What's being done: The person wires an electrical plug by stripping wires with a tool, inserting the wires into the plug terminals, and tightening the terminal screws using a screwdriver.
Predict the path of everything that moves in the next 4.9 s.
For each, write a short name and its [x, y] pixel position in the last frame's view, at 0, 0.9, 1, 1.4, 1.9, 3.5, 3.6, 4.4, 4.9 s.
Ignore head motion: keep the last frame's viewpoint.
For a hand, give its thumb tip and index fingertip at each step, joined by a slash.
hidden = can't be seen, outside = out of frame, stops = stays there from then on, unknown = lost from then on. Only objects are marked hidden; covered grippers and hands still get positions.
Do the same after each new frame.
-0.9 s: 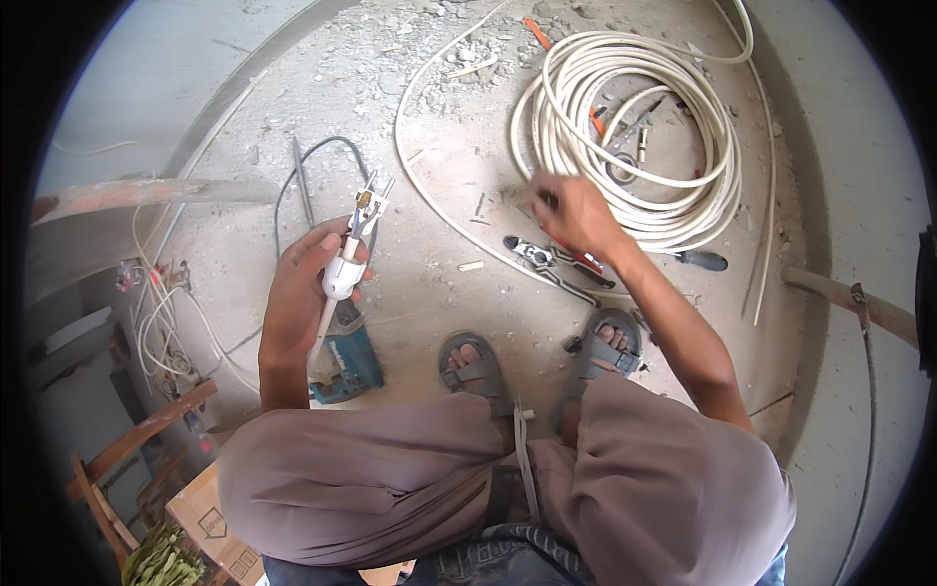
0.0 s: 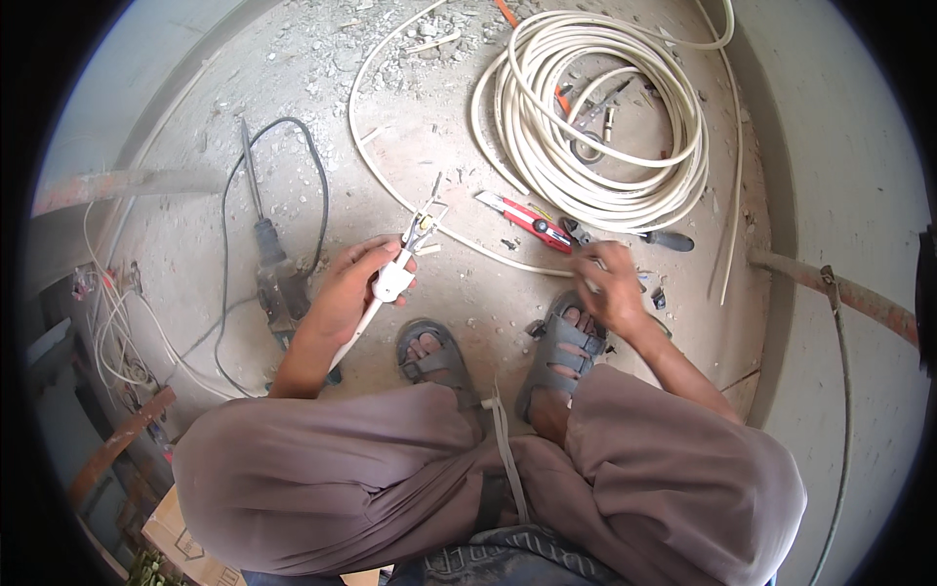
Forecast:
white electrical plug on cable: [403, 261] [417, 272] [419, 274] [439, 280] [443, 281] [456, 275] [455, 275] [450, 285] [463, 271]
black-handled metal cutting pliers: [583, 239] [600, 250] stops
left hand: [389, 244]/[409, 245] [402, 257]/[423, 259] [406, 258]/[425, 260] [427, 266]/[444, 261] [438, 265]/[452, 262] [452, 277]/[453, 277] [453, 278]/[455, 278] [463, 289]/[463, 285] [459, 287]/[459, 284]
right hand: [582, 277]/[574, 258] [514, 255]/[520, 249] [518, 252]/[523, 248] [480, 275]/[475, 264] [469, 279]/[465, 266] [533, 247]/[523, 240] [531, 246]/[523, 239] [476, 283]/[466, 272] [471, 271]/[476, 252]

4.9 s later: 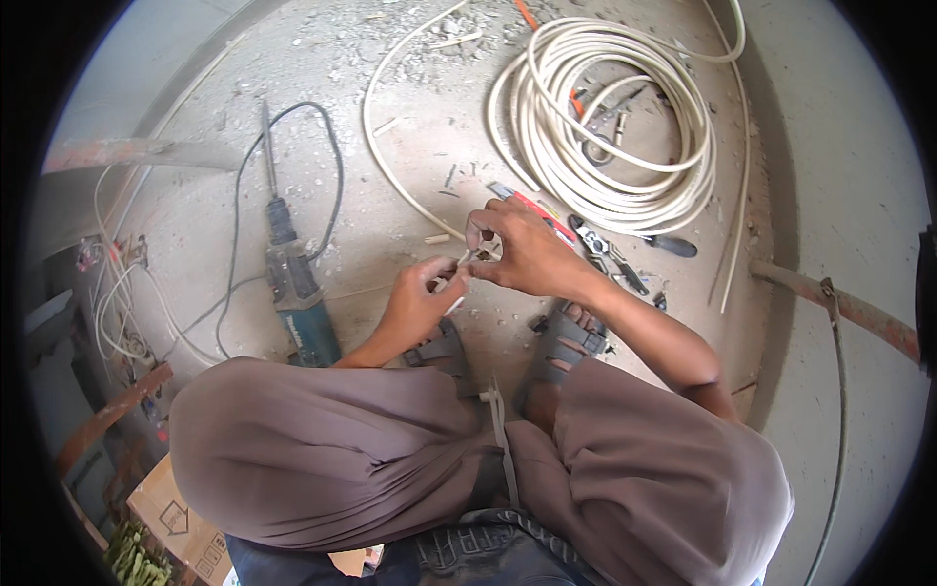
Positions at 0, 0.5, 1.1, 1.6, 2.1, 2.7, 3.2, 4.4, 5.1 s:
black-handled screwdriver: [665, 243] [665, 245] [574, 282] [536, 286] [500, 281] [481, 270] [473, 262] [508, 258] [511, 230]
left hand: [464, 277]/[464, 274] [455, 254]/[456, 255] [473, 273]/[468, 265] [473, 272]/[470, 263] [475, 269]/[470, 260] [472, 266]/[466, 258] [468, 262]/[462, 259] stops
right hand: [477, 261]/[483, 242] [679, 262]/[682, 239] [615, 309]/[624, 281] [578, 316]/[576, 289] [568, 316]/[528, 279] [553, 296]/[490, 254] [534, 285]/[483, 237] [533, 271]/[525, 245] [523, 221]/[533, 206]

